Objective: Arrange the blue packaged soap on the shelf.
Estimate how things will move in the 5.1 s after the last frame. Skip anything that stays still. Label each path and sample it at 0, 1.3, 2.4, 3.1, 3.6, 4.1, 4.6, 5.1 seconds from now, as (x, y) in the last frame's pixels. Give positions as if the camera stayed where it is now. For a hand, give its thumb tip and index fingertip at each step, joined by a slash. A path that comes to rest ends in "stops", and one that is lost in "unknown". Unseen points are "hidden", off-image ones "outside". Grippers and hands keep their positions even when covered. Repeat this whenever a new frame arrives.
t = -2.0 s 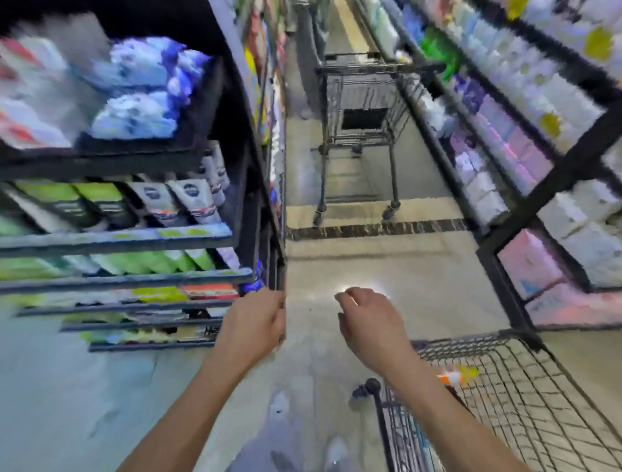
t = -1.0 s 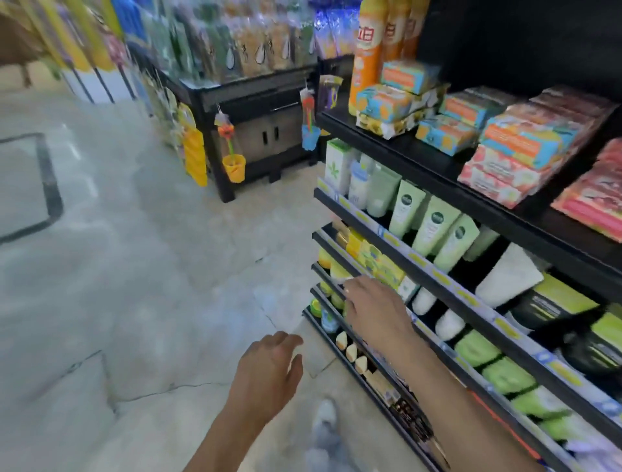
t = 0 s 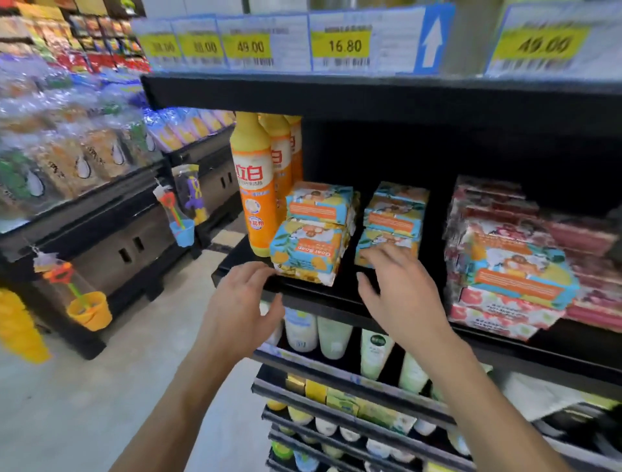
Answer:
blue and orange Goat Soap box: (386, 245) (370, 281) (407, 344) (425, 350) (441, 343) (454, 344) (457, 354) (435, 348)
left hand: (276, 295)/(272, 275) (273, 297)/(273, 276) (384, 341)/(384, 312) (380, 327)/(402, 329) (406, 334)/(417, 323) (424, 339)/(419, 307) (420, 339)/(422, 306) (405, 342)/(417, 333)
right hand: (361, 274)/(360, 257) (358, 297)/(395, 259) (439, 355)/(438, 318) (454, 376)/(465, 325) (483, 377)/(481, 331) (501, 363)/(477, 335) (479, 386)/(500, 333) (455, 394)/(481, 325)

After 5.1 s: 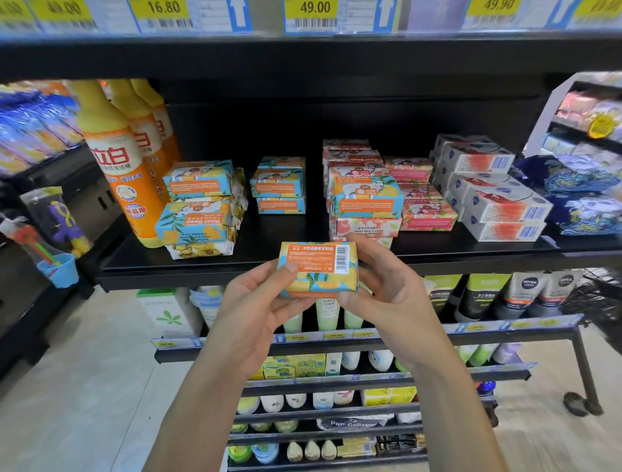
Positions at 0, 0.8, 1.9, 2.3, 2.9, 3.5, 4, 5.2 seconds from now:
blue and orange Goat Soap box: (318, 268) (315, 276) (312, 271) (314, 274) (304, 269) (232, 243) (187, 193) (192, 199)
left hand: (294, 269)/(305, 263) (294, 281)/(290, 256) (285, 275)/(290, 262) (294, 277)/(286, 250) (278, 274)/(286, 263) (221, 263)/(207, 238) (192, 283)/(166, 250) (194, 286)/(169, 255)
right hand: (337, 295)/(346, 240) (339, 272)/(334, 258) (338, 272)/(325, 265) (331, 283)/(331, 261) (315, 301)/(329, 242) (226, 269)/(234, 212) (179, 207)/(189, 166) (267, 189)/(292, 163)

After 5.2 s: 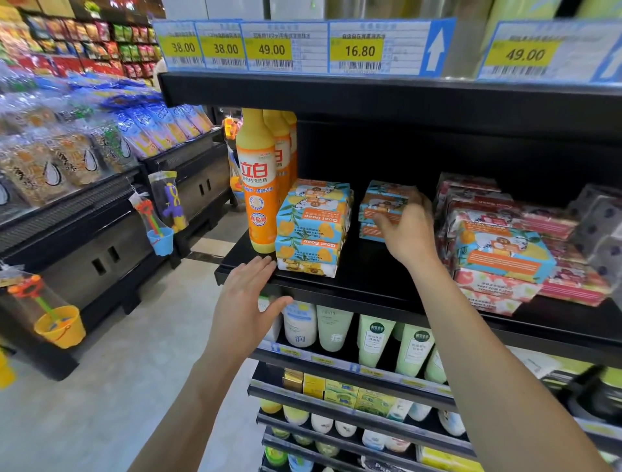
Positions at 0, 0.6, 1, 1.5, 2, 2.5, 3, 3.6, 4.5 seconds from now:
blue and orange Goat Soap box: (383, 208) (384, 211) (383, 220) (375, 272) (387, 310) (406, 316) (420, 314) (423, 316) (417, 327)
left hand: (290, 298)/(272, 262) (288, 298)/(272, 264) (289, 298)/(273, 263) (288, 298)/(284, 276) (361, 308)/(367, 299) (384, 317)/(391, 302) (384, 304)/(404, 309) (397, 311)/(404, 306) (390, 315)/(401, 319)
right hand: (375, 216)/(404, 193) (374, 219)/(398, 205) (374, 230)/(412, 217) (371, 291)/(408, 256) (383, 340)/(417, 277) (429, 320)/(427, 303) (444, 339)/(455, 299) (473, 322)/(439, 306) (439, 355)/(450, 298)

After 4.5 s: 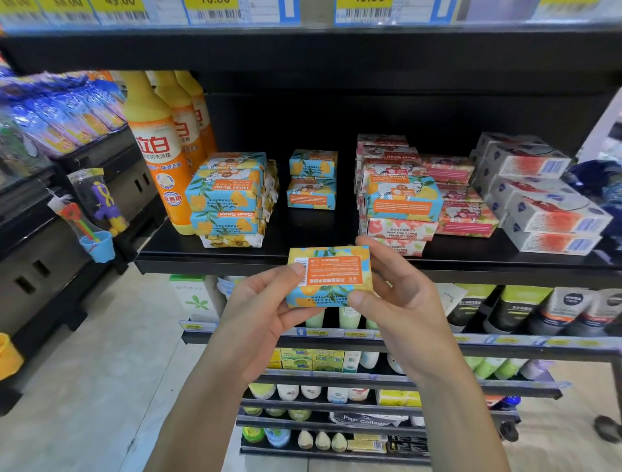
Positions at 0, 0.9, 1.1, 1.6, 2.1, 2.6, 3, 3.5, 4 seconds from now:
blue and orange Goat Soap box: (329, 276) (335, 282) (334, 283) (330, 279) (335, 284) (332, 289) (330, 284) (335, 275) (393, 182)
left hand: (300, 269)/(318, 272) (313, 280)/(311, 260) (305, 279)/(316, 266) (305, 272)/(319, 275) (316, 283)/(312, 266) (308, 286)/(307, 257) (308, 287)/(313, 271) (317, 277)/(314, 251) (320, 258)/(323, 236)
right hand: (348, 297)/(357, 245) (362, 283)/(354, 266) (359, 287)/(355, 260) (349, 292)/(352, 255) (361, 278)/(346, 276) (349, 309)/(351, 267) (345, 317)/(352, 257) (319, 304)/(329, 241) (377, 209)/(392, 143)

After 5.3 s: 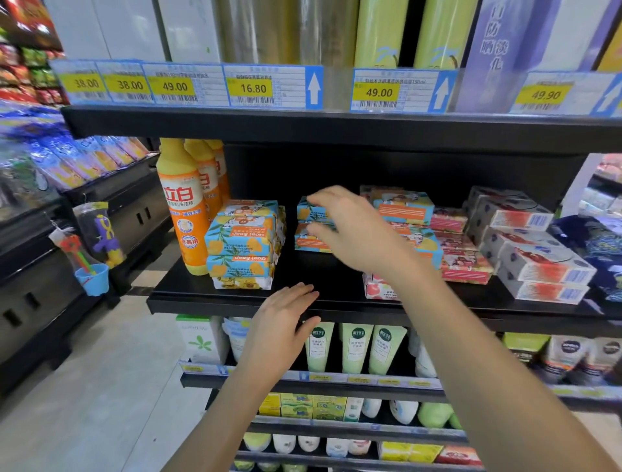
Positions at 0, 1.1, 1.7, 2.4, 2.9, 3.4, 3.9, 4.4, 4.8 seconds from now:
blue and orange Goat Soap box: (311, 237) (309, 242) (313, 273) (330, 294) (337, 307) (343, 315) (345, 315) (350, 314) (354, 317)
left hand: (315, 319)/(314, 292) (299, 321)/(301, 293) (296, 322)/(298, 292) (286, 289)/(306, 288) (307, 307)/(318, 297) (315, 319)/(319, 297) (320, 312)/(332, 310) (328, 318)/(324, 300) (329, 323)/(320, 290)
right hand: (312, 224)/(311, 193) (303, 261)/(328, 243) (307, 286)/(340, 258) (343, 330)/(361, 275) (362, 316)/(358, 292) (363, 325)/(364, 296) (366, 336)/(371, 296) (378, 314)/(363, 303) (375, 319)/(367, 304)

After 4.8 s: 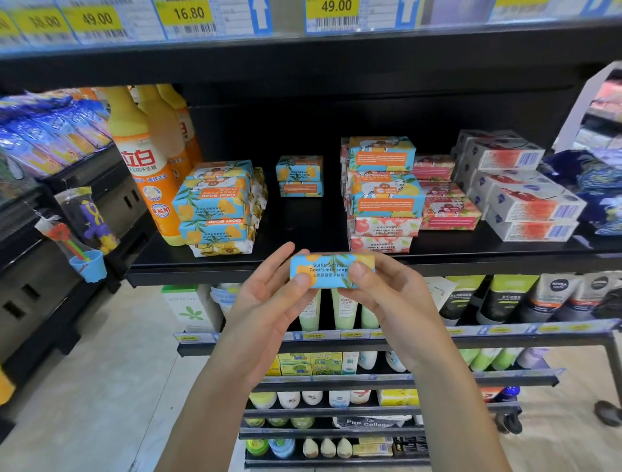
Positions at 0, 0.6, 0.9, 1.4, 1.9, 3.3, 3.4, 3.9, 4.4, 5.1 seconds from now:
blue and orange Goat Soap box: (332, 270) (329, 272) (328, 272) (334, 271) (334, 265) (334, 267) (331, 267) (295, 250) (237, 161) (220, 155)
left hand: (306, 277)/(299, 247) (299, 271)/(317, 269) (305, 276)/(304, 258) (310, 276)/(308, 252) (297, 255)/(321, 261) (307, 268)/(318, 261) (303, 270)/(314, 260) (268, 253)/(267, 240) (226, 276)/(221, 255) (239, 281)/(231, 259)
right hand: (354, 269)/(348, 257) (350, 295)/(353, 243) (353, 266)/(346, 253) (355, 268)/(348, 258) (352, 278)/(350, 248) (344, 294)/(355, 245) (339, 297)/(350, 243) (296, 281)/(298, 221) (228, 183)/(247, 134) (210, 157)/(232, 128)

